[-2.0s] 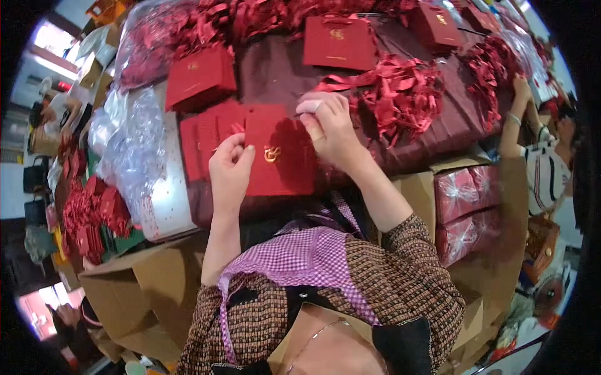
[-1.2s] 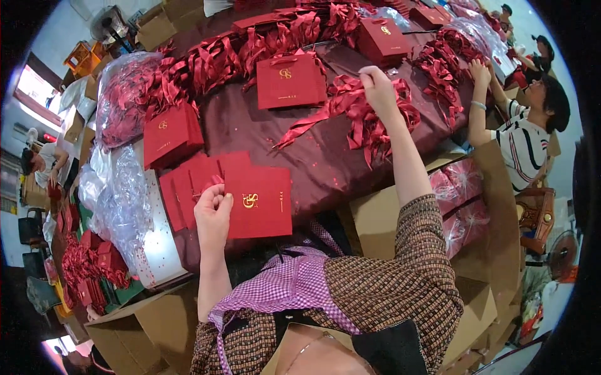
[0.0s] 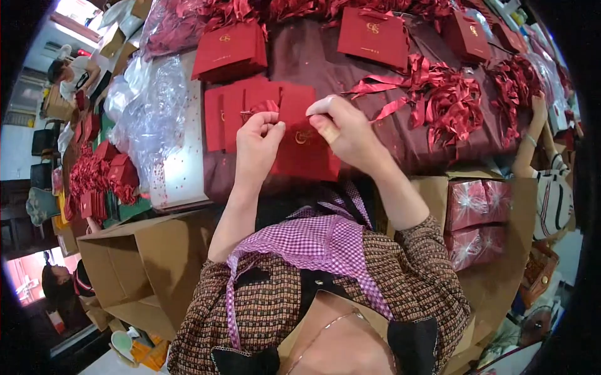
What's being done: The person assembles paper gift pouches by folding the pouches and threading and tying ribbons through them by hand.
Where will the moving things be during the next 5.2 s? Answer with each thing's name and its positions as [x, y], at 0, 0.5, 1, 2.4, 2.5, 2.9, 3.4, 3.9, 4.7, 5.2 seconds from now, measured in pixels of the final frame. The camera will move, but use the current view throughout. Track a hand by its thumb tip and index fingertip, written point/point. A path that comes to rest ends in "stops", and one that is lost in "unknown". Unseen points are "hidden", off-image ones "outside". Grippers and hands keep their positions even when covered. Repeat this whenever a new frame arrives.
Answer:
red paper gift pouch with gold logo: [305, 139] [300, 142] [304, 143] [314, 161] [313, 163] [324, 160] [314, 167] [319, 146] [312, 128] [308, 119]
red satin ribbon: [387, 111] [376, 116] [378, 116] [390, 117] [389, 117] [396, 116] [346, 159] [337, 132] [335, 110] [333, 99]
left hand: [281, 124]/[278, 119] [281, 129]/[278, 120] [277, 130]/[277, 118] [285, 135]/[288, 132] [285, 135]/[288, 132] [290, 134]/[293, 130] [231, 116]/[238, 118] [287, 137]/[282, 127] [274, 122]/[271, 120] [269, 118]/[269, 116]
right hand: [314, 121]/[315, 114] [298, 119]/[302, 115] [297, 128]/[302, 125] [303, 136]/[308, 130] [304, 138]/[308, 132] [305, 134]/[294, 120] [314, 134]/[313, 132] [317, 99]/[312, 96] [379, 133]/[377, 122] [370, 144]/[365, 136]

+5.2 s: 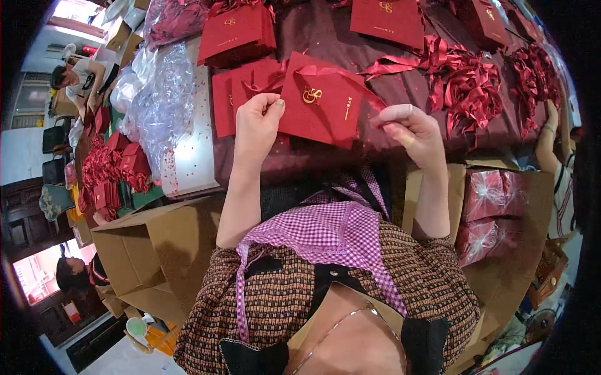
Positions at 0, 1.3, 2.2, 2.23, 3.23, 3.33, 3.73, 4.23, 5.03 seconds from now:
red paper gift pouch with gold logo: [321, 100] [322, 94] [329, 102] [330, 100] [341, 150] [339, 142] [332, 132] [319, 117] [389, 16]
red satin ribbon: [347, 80] [315, 77] [332, 76] [336, 76] [337, 107] [345, 101] [327, 94] [302, 80] outside
left hand: [280, 101]/[281, 99] [290, 117]/[290, 103] [290, 124]/[292, 120] [289, 125]/[292, 121] [239, 112]/[242, 103] [274, 138]/[276, 122] [300, 129]/[312, 121] [284, 115]/[294, 106] [265, 110]/[279, 106]
right hand: [387, 127]/[382, 119] [307, 115]/[311, 110] [318, 137]/[314, 121] [323, 141]/[316, 120] [342, 112]/[345, 113] [341, 102]/[347, 101] [362, 62]/[361, 58] [363, 151]/[351, 85] [385, 35]/[380, 22]

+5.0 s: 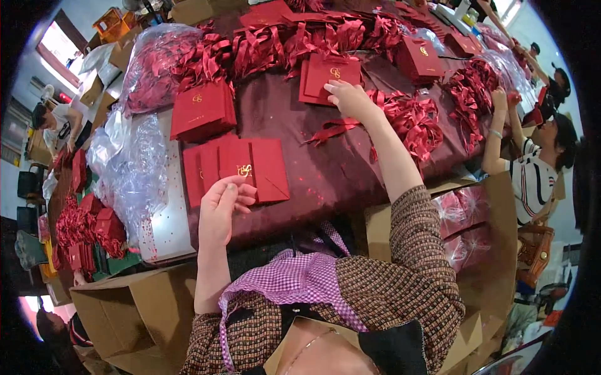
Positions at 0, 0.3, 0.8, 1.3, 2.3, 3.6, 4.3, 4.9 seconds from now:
red paper gift pouch with gold logo: [254, 171] [254, 171] [248, 175] [252, 174] [245, 187] [236, 214] [240, 216] [231, 233]
red satin ribbon: [331, 131] [331, 131] [353, 134] [338, 144] [321, 151] [309, 156] [291, 180] [296, 193]
left hand: [232, 181]/[243, 177] [233, 185]/[232, 178] [237, 170]/[231, 166] [233, 164]/[222, 159] [235, 167]/[230, 158] [248, 169]/[245, 161] [261, 175]/[256, 175] [235, 171]/[240, 171]
right hand: [330, 98]/[326, 86] [344, 89]/[337, 80] [313, 162]/[311, 156] [276, 172]/[272, 166] [251, 163]/[250, 154] [262, 157]/[260, 154] [273, 160]/[273, 154] [281, 176]/[273, 174]

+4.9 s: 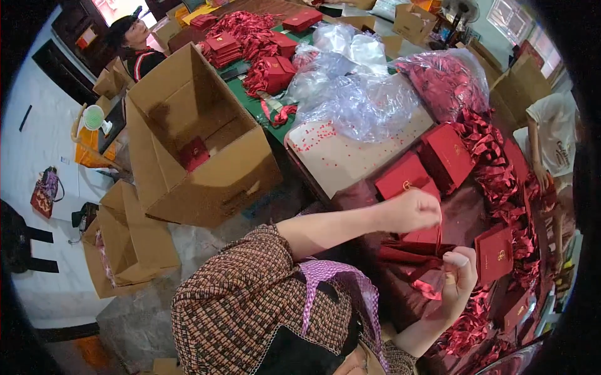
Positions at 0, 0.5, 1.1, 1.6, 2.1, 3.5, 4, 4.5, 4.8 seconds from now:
red paper gift pouch with gold logo: [413, 254] [408, 238] [409, 221] [411, 213] [415, 214] [423, 229] [430, 225] stops
red satin ribbon: [430, 277] [424, 240] [416, 243] [431, 239] [430, 224] [441, 233] [435, 212] stops
left hand: [435, 222]/[434, 225] [411, 188]/[414, 181] [398, 195]/[396, 192] [402, 186]/[395, 183] [402, 189]/[400, 188] [409, 203]/[407, 201] [412, 208]/[411, 205] stops
right hand: [446, 265]/[447, 259] [444, 229]/[444, 224] [441, 251]/[447, 241] [441, 278]/[446, 274] [432, 256]/[435, 255] [449, 265]/[449, 259] [412, 234]/[415, 235] stops

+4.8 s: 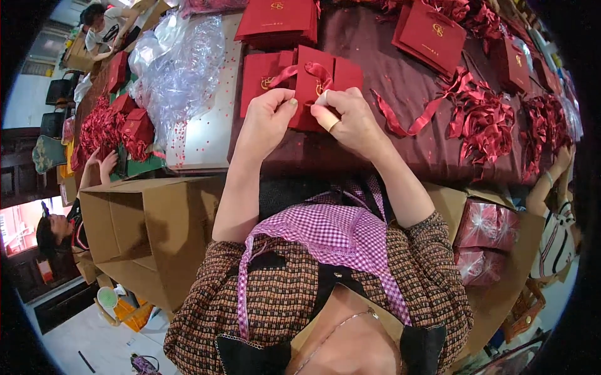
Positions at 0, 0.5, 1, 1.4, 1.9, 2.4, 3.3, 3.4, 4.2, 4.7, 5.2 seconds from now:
red paper gift pouch with gold logo: [329, 88] [329, 89] [336, 90] [343, 93] [347, 149] [337, 155] [316, 127] [316, 127] [324, 122] stops
red satin ribbon: [317, 72] [317, 73] [322, 73] [328, 77] [342, 144] [305, 111] [261, 91] [260, 91] [276, 81] stops
red satin ribbon: [408, 128] [408, 128] [408, 128] [408, 128] [408, 128] [408, 128] [432, 108] [431, 108] [392, 93] stops
left hand: [294, 102]/[295, 99] [296, 104]/[296, 99] [303, 108]/[304, 100] [305, 118]/[308, 111] [313, 139]/[318, 132] [261, 85]/[268, 93] [281, 103]/[281, 92] [282, 104]/[282, 93] [298, 107]/[298, 93] stops
right hand: [314, 112]/[320, 111] [313, 112]/[320, 113] [317, 113]/[324, 115] [326, 121]/[335, 124] [336, 128]/[337, 120] [348, 142]/[355, 127] [380, 102]/[388, 94] [378, 102]/[387, 93] [326, 104]/[329, 96] [324, 104]/[330, 99] [325, 104]/[333, 100]

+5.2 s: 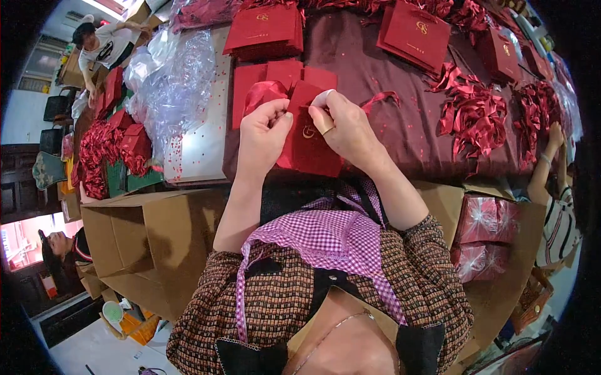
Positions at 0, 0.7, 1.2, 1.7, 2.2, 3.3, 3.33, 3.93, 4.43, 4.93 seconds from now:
red paper gift pouch with gold logo: [314, 130] [321, 130] [324, 130] [328, 142] [332, 138] [329, 139] [333, 139] [331, 134] [318, 117] [328, 109]
red satin ribbon: [266, 92] [266, 95] [268, 100] [278, 107] [282, 101] [305, 86] [306, 85] [309, 81] [282, 73] [283, 72]
red satin ribbon: [377, 98] [377, 99] [376, 102] [375, 113] [358, 136] [343, 110] [350, 113] [340, 112] [347, 104] [361, 94]
left hand: [290, 116]/[289, 102] [291, 118]/[290, 104] [295, 120]/[294, 107] [305, 124]/[307, 107] [309, 116]/[311, 108] [249, 89]/[257, 84] [247, 89]/[255, 82] [297, 119]/[290, 119] [279, 108]/[274, 108] [290, 102]/[286, 105]
right hand: [312, 111]/[320, 106] [307, 110]/[315, 108] [309, 112]/[317, 109] [322, 115]/[329, 113] [337, 101]/[332, 88] [348, 93]/[342, 91] [348, 92]/[343, 89] [372, 89]/[369, 82] [392, 122]/[391, 113] [420, 142]/[411, 126]

